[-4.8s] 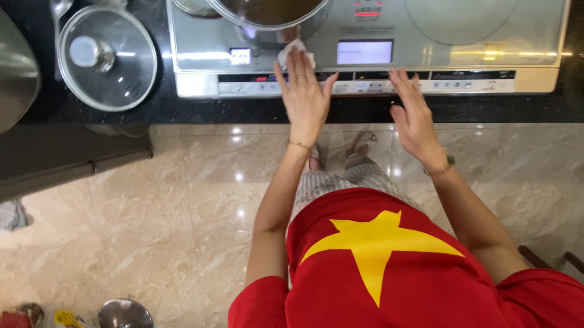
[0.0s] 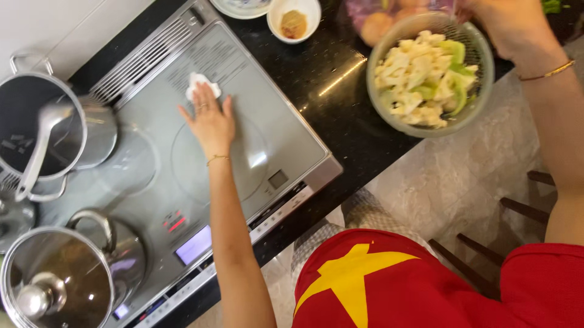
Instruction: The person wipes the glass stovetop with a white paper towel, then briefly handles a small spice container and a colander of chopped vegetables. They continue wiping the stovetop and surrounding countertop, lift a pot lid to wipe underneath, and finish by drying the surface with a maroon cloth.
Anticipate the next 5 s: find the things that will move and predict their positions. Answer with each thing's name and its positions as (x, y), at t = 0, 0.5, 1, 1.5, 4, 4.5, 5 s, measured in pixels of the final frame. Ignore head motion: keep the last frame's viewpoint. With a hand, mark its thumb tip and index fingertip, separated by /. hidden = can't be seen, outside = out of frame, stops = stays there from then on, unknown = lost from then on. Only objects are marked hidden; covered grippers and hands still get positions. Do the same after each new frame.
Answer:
white paper towel: (202, 87) (200, 95) (198, 102) (242, 90) hidden hidden hidden
left hand: (229, 98)/(202, 83) (224, 104)/(200, 92) (226, 113)/(202, 102) (250, 101)/(242, 91) (232, 242)/(223, 237) (229, 253)/(219, 248) (257, 240)/(250, 234)

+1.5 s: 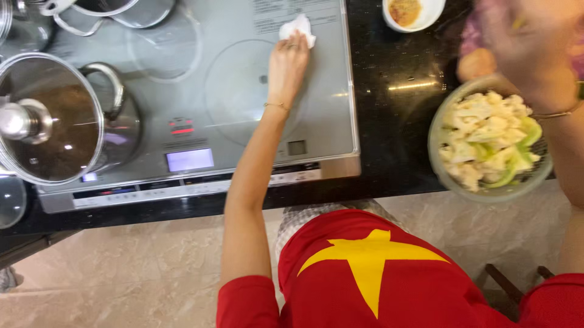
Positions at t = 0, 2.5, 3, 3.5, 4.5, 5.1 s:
white paper towel: (297, 31) hidden hidden hidden hidden (371, 150)
left hand: (299, 48)/(297, 32) (206, 170)/(200, 161) (197, 178)/(191, 168) (228, 182)/(225, 173) (286, 216)/(287, 207) (353, 243)/(354, 234)

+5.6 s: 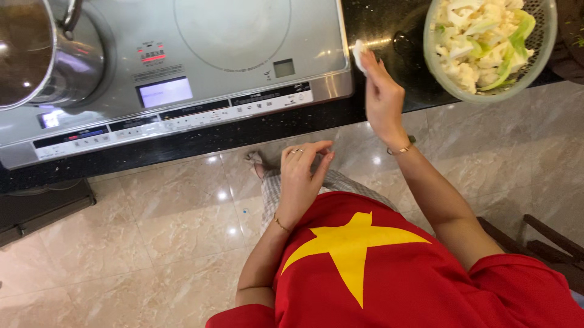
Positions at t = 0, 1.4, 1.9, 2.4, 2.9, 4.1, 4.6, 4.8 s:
white paper towel: (360, 56) (174, 75) (90, 112) (36, 120) (135, 104) (381, 46) (336, 51) (318, 50)
left hand: (331, 156)/(329, 145) (146, 190)/(141, 181) (129, 187)/(126, 182) (127, 189)/(125, 184) (152, 170)/(147, 165) (226, 174)/(224, 168) (189, 181)/(187, 176) (148, 188)/(146, 182)
right hand: (368, 74)/(364, 53) (181, 111)/(172, 81) (115, 156)/(89, 120) (64, 159)/(37, 125) (158, 151)/(132, 114) (359, 65)/(381, 39) (315, 73)/(329, 47) (300, 67)/(311, 42)

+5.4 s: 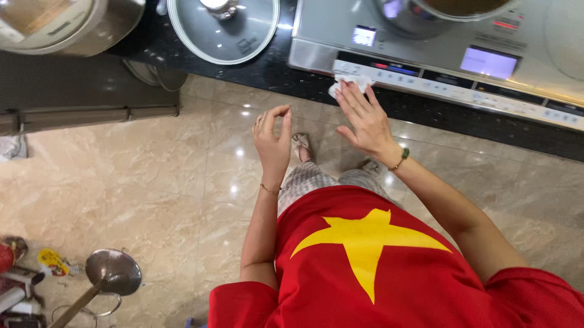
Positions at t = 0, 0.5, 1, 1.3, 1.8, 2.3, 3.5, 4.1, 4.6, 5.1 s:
white paper towel: (350, 86) (292, 46) (290, 79) (294, 78) (293, 35) hidden (220, 55) (290, 23) hidden hidden
glass pot lid with steel knob: (224, 16) (224, 16) (224, 16) (235, 14) (217, 25) (197, 155) (177, 167) (207, 101) (218, 29) (214, 17)
left hand: (289, 115)/(287, 110) (263, 124)/(261, 120) (239, 60)/(218, 42) outside (194, 32)/(170, 13) (195, 159)/(200, 149) (209, 161)/(193, 160) (210, 120)/(207, 104) (206, 54)/(213, 37) (201, 43)/(210, 27)
right hand: (336, 129)/(341, 91) (271, 106)/(282, 54) (282, 129)/(283, 85) (283, 125)/(284, 82) (276, 85)/(284, 38) (279, 13)/outside (226, 106)/(218, 62) (269, 77)/(283, 28) unknown

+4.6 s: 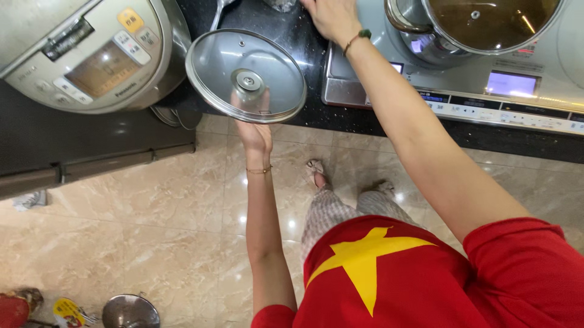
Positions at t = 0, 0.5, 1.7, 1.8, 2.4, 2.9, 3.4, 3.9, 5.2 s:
white paper towel: hidden hidden (331, 88) (336, 88) (359, 116) (378, 143) (464, 181) (532, 201) (579, 67)
glass pot lid with steel knob: (246, 77) (241, 67) (249, 52) (250, 53) (241, 61) stops
left hand: (233, 98)/(238, 81) (228, 88)/(234, 72) (225, 86)/(227, 66) (224, 89)/(230, 69) (217, 118)/(225, 98) (383, 152)/(373, 141) (454, 181)/(459, 169) (513, 192)/(518, 186) (553, 102)/(550, 76)

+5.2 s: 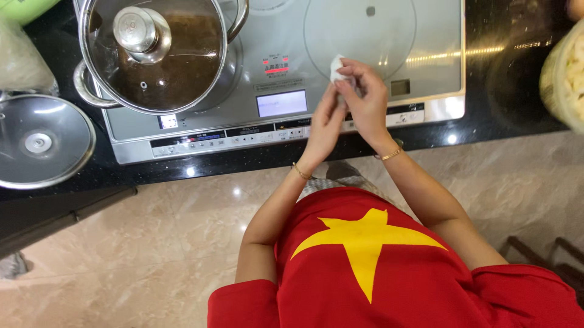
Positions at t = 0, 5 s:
left hand: (342, 102)/(334, 78) (358, 112)/(358, 104)
right hand: (338, 84)/(341, 71) outside

